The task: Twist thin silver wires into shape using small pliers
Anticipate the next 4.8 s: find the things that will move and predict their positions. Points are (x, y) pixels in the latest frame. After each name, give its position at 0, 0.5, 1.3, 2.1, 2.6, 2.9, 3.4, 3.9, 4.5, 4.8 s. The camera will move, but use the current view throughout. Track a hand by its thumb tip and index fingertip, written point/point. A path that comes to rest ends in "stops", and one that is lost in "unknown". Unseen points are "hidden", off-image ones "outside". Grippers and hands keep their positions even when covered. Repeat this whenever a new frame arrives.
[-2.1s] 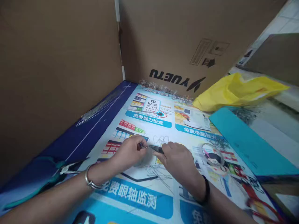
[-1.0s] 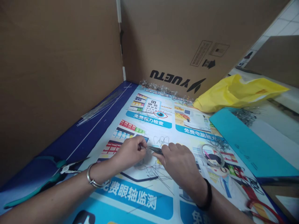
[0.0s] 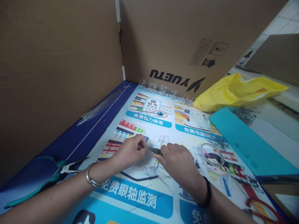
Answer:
small yellow-handled pliers: (158, 151) (161, 149) (161, 148) (163, 148) (164, 148) (162, 150) stops
left hand: (144, 150)/(145, 150) (145, 150)/(150, 151) (147, 148)/(148, 154) (146, 147)/(147, 152) (146, 147)/(146, 152) (145, 147)/(147, 151) (147, 147)/(149, 150) (147, 149)/(151, 153) stops
right hand: (155, 155)/(165, 155) (155, 152)/(166, 155) (156, 151)/(166, 155) (159, 150)/(168, 153) (160, 151)/(168, 154) (158, 152)/(167, 158) (162, 154)/(169, 158) (159, 155)/(168, 154) stops

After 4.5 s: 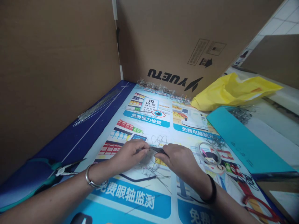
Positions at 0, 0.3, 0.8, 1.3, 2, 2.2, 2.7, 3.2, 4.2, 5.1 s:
left hand: (146, 150)/(150, 155) (146, 150)/(149, 155) (145, 151)/(147, 157) (143, 152)/(146, 157) (143, 152)/(144, 158) stops

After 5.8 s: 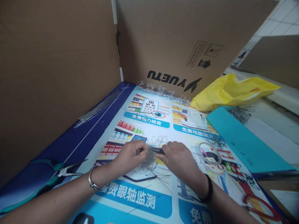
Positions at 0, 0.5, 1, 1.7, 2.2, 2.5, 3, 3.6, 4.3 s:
small yellow-handled pliers: (160, 151) (162, 150) (159, 150) (161, 142) (170, 136) stops
twisted silver wire piece: (149, 159) (148, 159) (149, 160) (153, 154) (158, 148) (157, 148) stops
left hand: (145, 151)/(147, 156) (145, 151)/(146, 155) (147, 151)/(148, 154) (149, 147)/(150, 152) (155, 141)/(155, 146) (154, 143)/(154, 147) (154, 145)/(156, 146) (152, 146)/(152, 147) (152, 147)/(152, 152)
right hand: (155, 155)/(164, 154) (158, 154)/(167, 152) (153, 155)/(158, 156) (156, 147)/(156, 146) (162, 141)/(162, 141) stops

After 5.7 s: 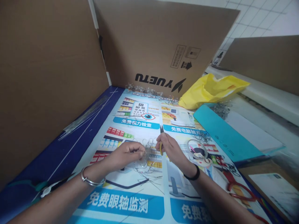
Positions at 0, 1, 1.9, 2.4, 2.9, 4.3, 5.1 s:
small yellow-handled pliers: (162, 137) (158, 151) (156, 153) (156, 152) (157, 148) (156, 150) (156, 153)
twisted silver wire piece: (144, 157) (142, 159) (140, 163) (140, 163) (142, 160) stops
right hand: (162, 133)/(157, 141) (156, 156)/(154, 151) (157, 156)/(158, 149) (158, 154)/(157, 147) (158, 151)/(159, 146) (156, 153)/(158, 150) (154, 155)/(160, 157)

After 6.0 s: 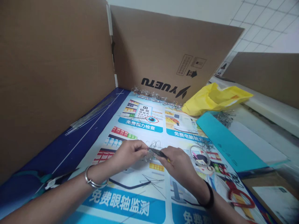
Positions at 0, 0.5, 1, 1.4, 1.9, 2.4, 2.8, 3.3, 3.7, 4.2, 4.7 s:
small yellow-handled pliers: (160, 154) (160, 155) (159, 155) (160, 153) (159, 153) (158, 154) (158, 156) (171, 152) (162, 157) stops
twisted silver wire piece: (150, 154) (149, 155) (149, 155) (148, 156) (147, 159) (146, 161) (146, 161) (147, 157) (148, 164) stops
left hand: (146, 152)/(148, 155) (146, 152)/(146, 156) (146, 151)/(146, 156) (145, 150)/(146, 155) (144, 152)/(145, 156) (145, 153)/(145, 158) (143, 154)/(145, 158) (143, 151)/(146, 155) (146, 157)/(149, 162) stops
right hand: (158, 157)/(162, 159) (157, 159)/(160, 160) (156, 158)/(161, 165) (158, 156)/(162, 156) (159, 155)/(162, 154) (159, 157)/(163, 156) (158, 158)/(163, 159) (169, 152)/(170, 152) (163, 157)/(166, 157) stops

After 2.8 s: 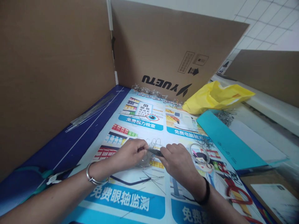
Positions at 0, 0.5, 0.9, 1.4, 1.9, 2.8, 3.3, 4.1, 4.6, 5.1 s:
small yellow-handled pliers: (158, 153) (172, 149) (163, 154) (161, 155) (162, 155) (169, 147) (166, 154) stops
twisted silver wire piece: (147, 158) (147, 154) (148, 161) (147, 163) (148, 162) (148, 155) (150, 151) (151, 153) stops
left hand: (144, 151)/(146, 155) (143, 148)/(146, 152) (146, 154)/(149, 159) (146, 156)/(148, 160) (145, 155)/(147, 159) (146, 149)/(144, 153) (147, 146)/(145, 149) (149, 148)/(147, 151) stops
right hand: (159, 156)/(163, 156) (169, 149)/(171, 150) (164, 155)/(166, 154) (164, 155)/(165, 154) (164, 156)/(165, 155) (166, 148)/(170, 151) (165, 158)/(169, 158) (165, 156)/(171, 157) stops

